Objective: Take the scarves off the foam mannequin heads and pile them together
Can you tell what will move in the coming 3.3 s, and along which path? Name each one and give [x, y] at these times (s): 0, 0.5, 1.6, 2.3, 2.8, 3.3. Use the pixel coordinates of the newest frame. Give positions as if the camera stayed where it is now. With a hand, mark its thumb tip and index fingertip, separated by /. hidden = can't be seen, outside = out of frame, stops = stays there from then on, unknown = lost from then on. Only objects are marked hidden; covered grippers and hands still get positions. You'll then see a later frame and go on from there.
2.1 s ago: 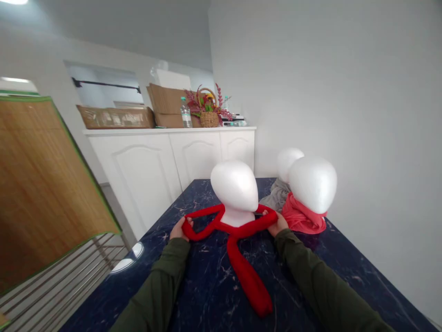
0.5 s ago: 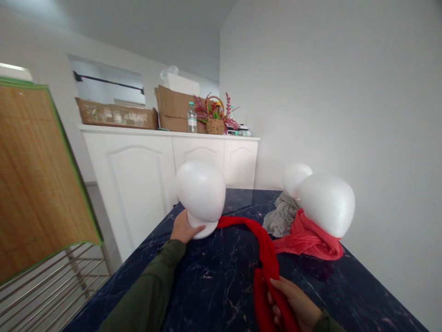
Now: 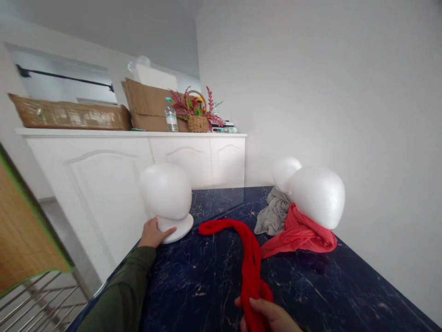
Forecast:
red scarf: [251, 260] [243, 268] [229, 277] [203, 300] [196, 280] [196, 280]
coral pink scarf: [301, 234] [301, 234] [301, 234] [301, 234] [301, 234] [310, 234]
left hand: [174, 227]/[163, 219] [169, 228]/[147, 224] [225, 223]/[225, 219] [219, 250]/[222, 243] outside/[250, 330] [328, 261]/[303, 230]
right hand: [250, 297]/[234, 309] [248, 329]/[221, 322] outside [341, 240]/[339, 235] [326, 221]/[321, 224] [331, 223]/[324, 224]

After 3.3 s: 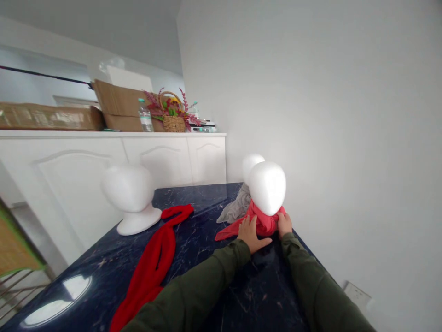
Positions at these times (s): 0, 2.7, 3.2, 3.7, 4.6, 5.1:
coral pink scarf: [262, 222] [287, 283] outside [173, 268] [156, 270] [156, 270]
white foam mannequin head: [267, 189] [227, 214] [227, 214] [227, 214] [222, 212] [98, 217]
left hand: [268, 242]/[255, 218] [236, 315]/[238, 256] [181, 227]/[186, 220] [172, 230]/[177, 220] [208, 270]/[202, 233] [129, 246]/[132, 237]
right hand: [280, 212]/[276, 213] [322, 220]/[345, 273] [232, 322]/[222, 298] [217, 291]/[226, 297] [215, 245]/[226, 227] [197, 247]/[201, 227]

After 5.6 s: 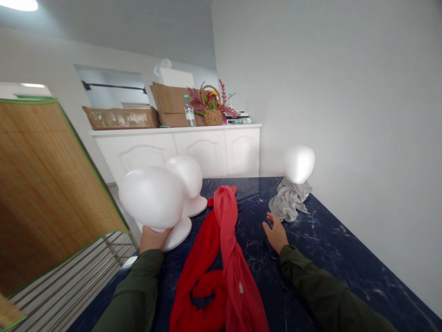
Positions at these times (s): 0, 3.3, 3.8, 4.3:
gray scarf: [289, 199] [276, 198] [265, 231] [269, 254]
white foam mannequin head: [299, 165] [281, 161] [293, 155] [292, 187]
left hand: [173, 225]/[155, 222] [247, 260]/[254, 249] [271, 282]/[267, 243] [252, 259]/[254, 260]
right hand: [265, 223]/[266, 214] [287, 191]/[283, 193] [284, 213]/[274, 209] [298, 226]/[295, 229]

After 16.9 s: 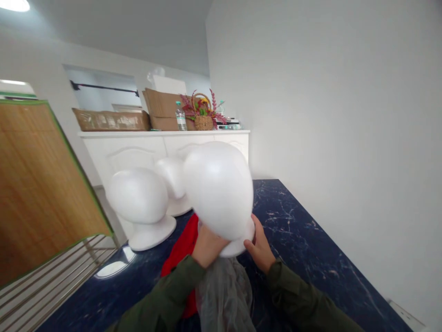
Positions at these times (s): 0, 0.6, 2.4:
gray scarf: [225, 291] [225, 291] [225, 254]
white foam mannequin head: [220, 195] [259, 201] [248, 197]
left hand: [231, 231]/[223, 212] [246, 231]/[247, 214] [209, 196]/[211, 192]
right hand: [242, 240]/[249, 216] [256, 236]/[262, 222] [243, 233]/[236, 234]

